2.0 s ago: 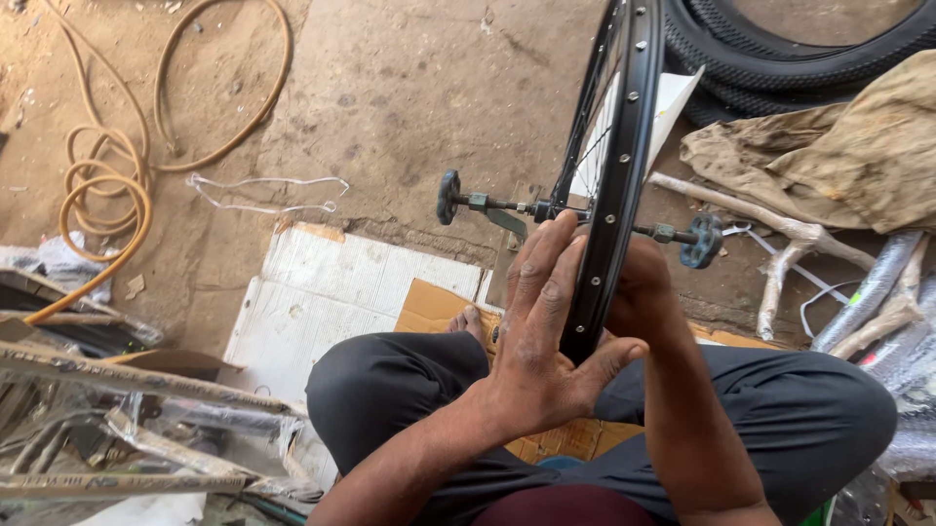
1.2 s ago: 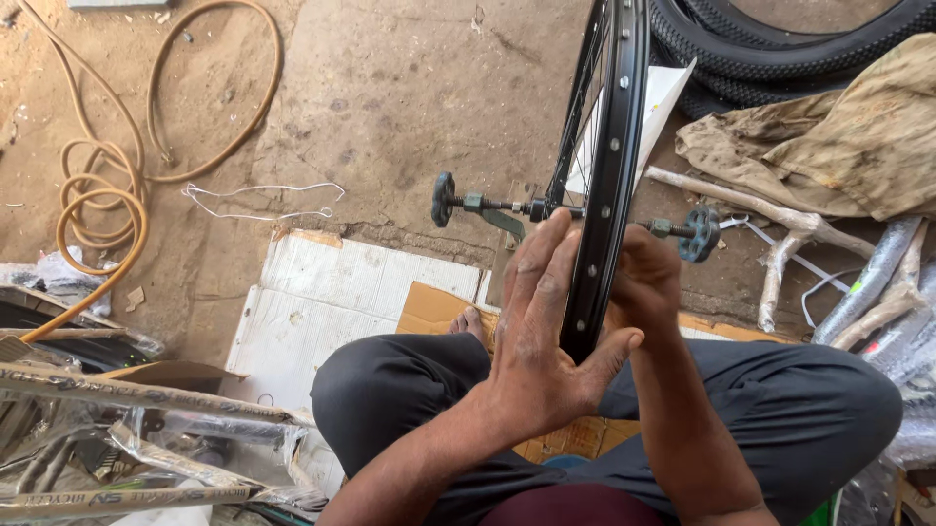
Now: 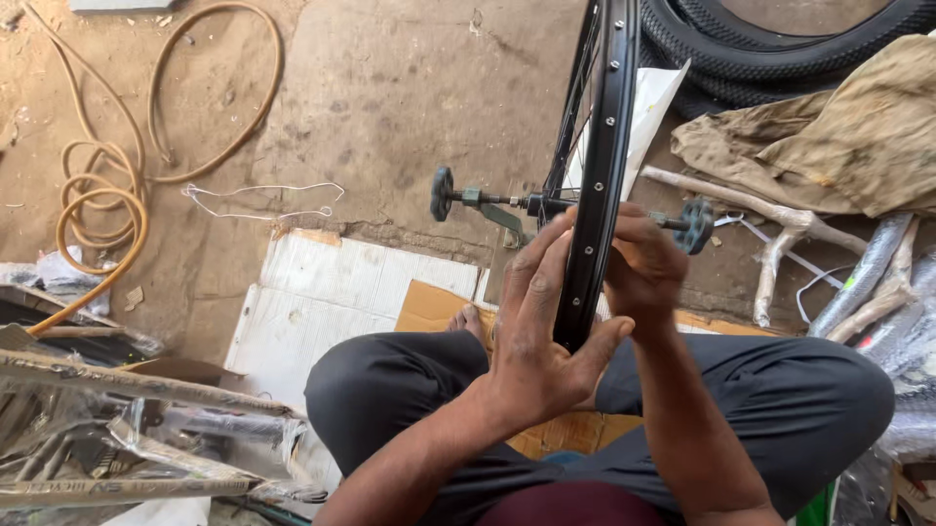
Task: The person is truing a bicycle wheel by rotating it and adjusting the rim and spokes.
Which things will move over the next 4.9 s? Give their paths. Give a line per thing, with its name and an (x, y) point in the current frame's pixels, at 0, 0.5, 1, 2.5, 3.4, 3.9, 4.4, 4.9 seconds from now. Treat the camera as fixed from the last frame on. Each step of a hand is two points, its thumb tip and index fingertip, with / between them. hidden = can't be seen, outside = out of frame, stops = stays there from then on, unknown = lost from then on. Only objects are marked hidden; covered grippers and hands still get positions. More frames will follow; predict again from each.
left hand: (622, 327)/(565, 235) (635, 330)/(562, 228) (631, 325)/(562, 229) (634, 332)/(569, 230) (633, 330)/(569, 227) (631, 328)/(570, 226) (620, 318)/(563, 228) (621, 311)/(565, 216)
right hand: (596, 251)/(597, 227) (590, 267)/(603, 239) (560, 240)/(575, 223) (563, 257)/(580, 209) (606, 267)/(583, 226) (565, 238)/(580, 237) (577, 237)/(590, 213) (601, 230)/(586, 177)

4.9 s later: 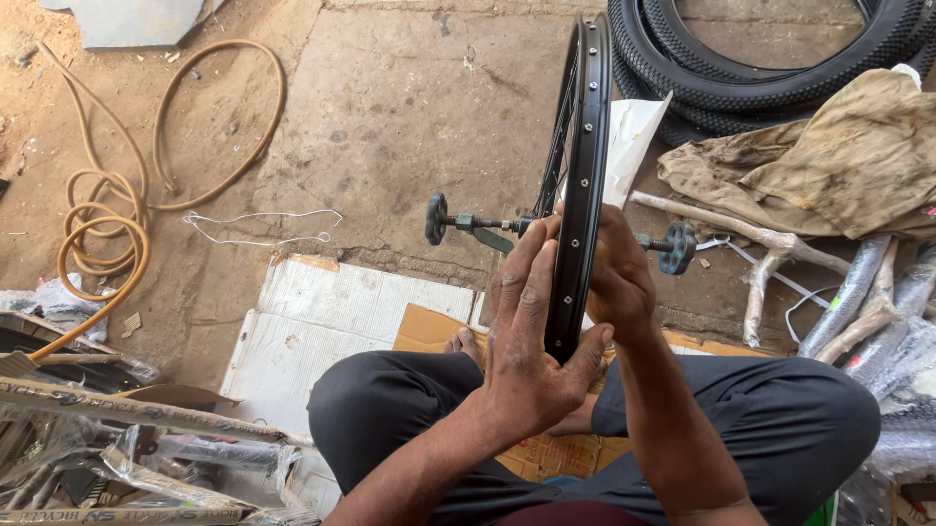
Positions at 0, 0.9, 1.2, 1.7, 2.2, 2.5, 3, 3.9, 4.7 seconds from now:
black spoked bicycle wheel: (581, 187) (580, 198) (576, 201) (574, 207) (576, 197) (579, 203) (583, 206) (574, 198) (575, 196)
left hand: (607, 331)/(550, 241) (621, 349)/(549, 251) (612, 339)/(546, 253) (591, 342)/(554, 265) (607, 338)/(546, 253) (604, 353)/(542, 275) (608, 355)/(549, 270) (610, 352)/(541, 268) (613, 354)/(539, 259)
right hand: (586, 254)/(570, 205) (561, 256)/(576, 258) (577, 277)/(578, 260) (583, 253)/(584, 245) (587, 296)/(581, 265) (546, 272)/(548, 256) (594, 308)/(588, 288) (554, 314)/(547, 279) (584, 274)/(547, 247)

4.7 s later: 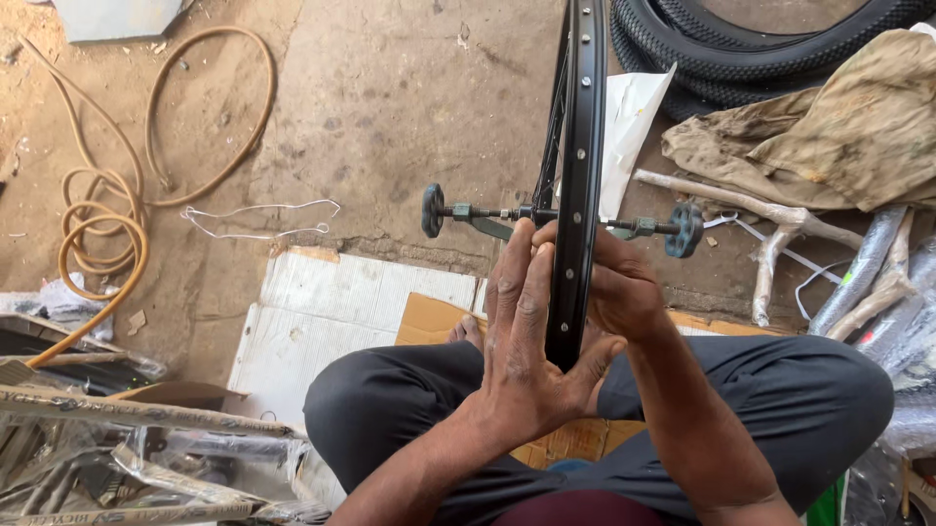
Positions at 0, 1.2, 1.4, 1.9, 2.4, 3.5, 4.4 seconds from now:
black spoked bicycle wheel: (576, 181) (570, 182) (566, 182) (576, 174) (574, 179) (552, 187) (563, 180)
left hand: (619, 344)/(539, 249) (606, 319)/(540, 236) (603, 319)/(533, 232) (622, 335)/(547, 236) (615, 324)/(549, 234) (574, 315)/(525, 215) (600, 313)/(534, 224)
right hand: (587, 261)/(548, 234) (556, 279)/(563, 243) (517, 276)/(518, 251) (551, 263)/(569, 243) (577, 267)/(586, 250) (526, 261)/(542, 260) (525, 259)/(534, 239)

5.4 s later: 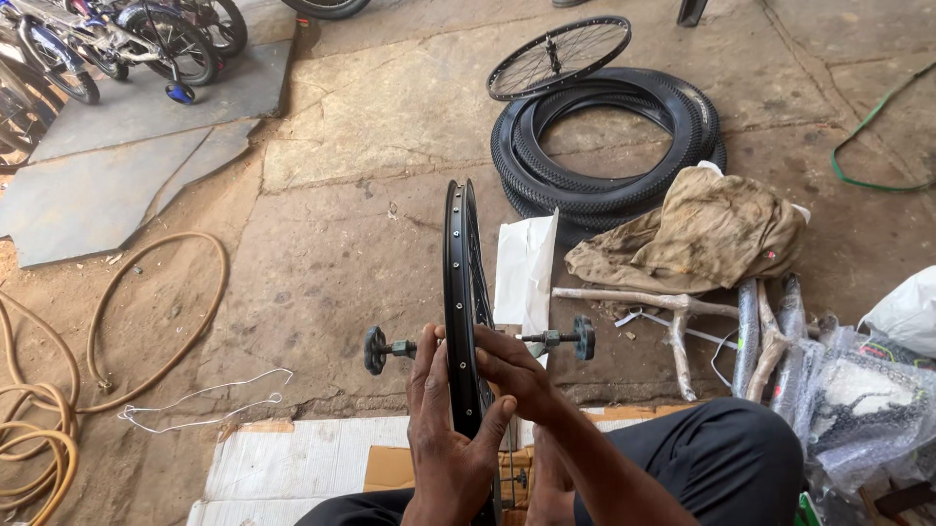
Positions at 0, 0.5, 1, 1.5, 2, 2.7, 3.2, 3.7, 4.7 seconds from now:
small metal spoke wrench: hidden hidden hidden (478, 370) (482, 372) (481, 358) (481, 349) hidden hidden
left hand: (508, 400)/(442, 338) (516, 414)/(444, 347) (512, 411)/(441, 347) (507, 407)/(439, 348) (507, 398)/(449, 347) stops
right hand: (478, 357)/(446, 333) (469, 403)/(456, 349) (469, 395)/(474, 382) (441, 373)/(442, 352) (490, 389)/(459, 368) (471, 379)/(459, 359) (491, 360)/(487, 350) (477, 390)/(459, 353) (449, 380)/(472, 374)

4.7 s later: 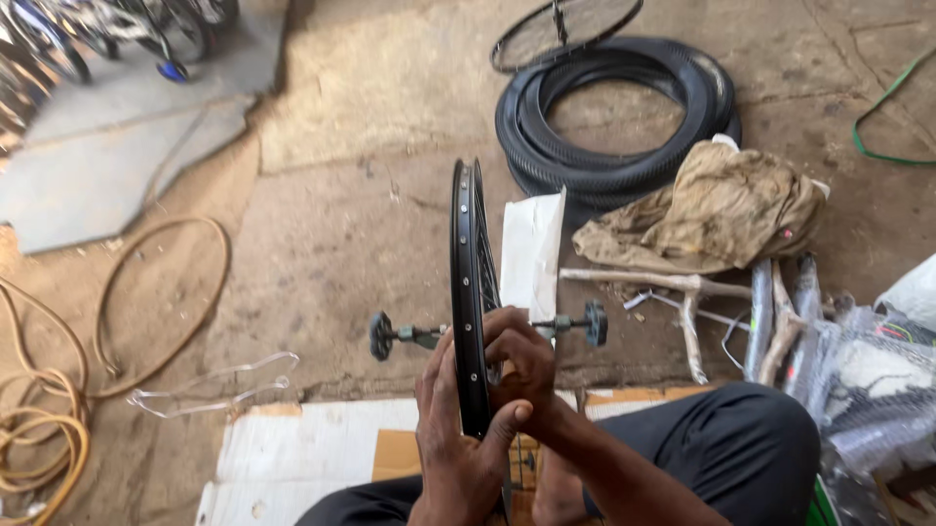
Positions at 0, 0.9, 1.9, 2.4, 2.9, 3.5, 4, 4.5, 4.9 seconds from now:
left hand: (525, 400)/(460, 336) (532, 391)/(468, 325) (542, 390)/(464, 318) (534, 387)/(462, 319) (535, 389)/(463, 320) stops
right hand: (457, 368)/(481, 362) (510, 361)/(485, 349) (519, 357)/(503, 341) (543, 389)/(508, 340) (505, 377)/(501, 345) (484, 332)/(473, 362) (510, 370)/(494, 357) (510, 359)/(492, 350) (483, 389)/(487, 364)

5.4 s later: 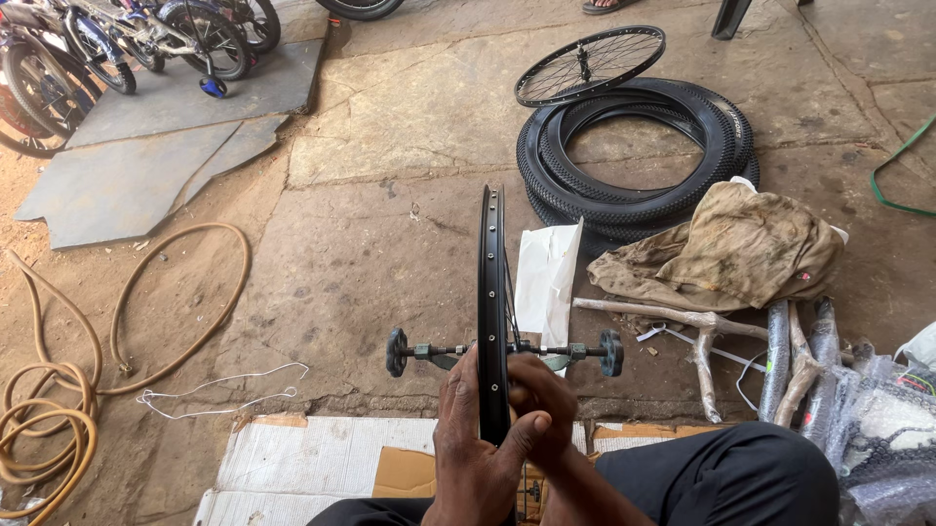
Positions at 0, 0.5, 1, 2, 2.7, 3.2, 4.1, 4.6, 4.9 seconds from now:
left hand: (544, 415)/(480, 348) (547, 410)/(486, 342) (555, 418)/(478, 342) (557, 428)/(481, 349) (555, 416)/(480, 347) (546, 407)/(477, 348) (550, 424)/(481, 363) (547, 422)/(470, 369) (553, 424)/(478, 362)
right hand: (524, 397)/(501, 370) (547, 366)/(533, 355) (535, 351)/(513, 341) (543, 396)/(510, 375) (500, 375)/(495, 348) (505, 353)/(514, 339) (523, 401)/(517, 363) (486, 402)/(466, 376) (518, 403)/(491, 385)

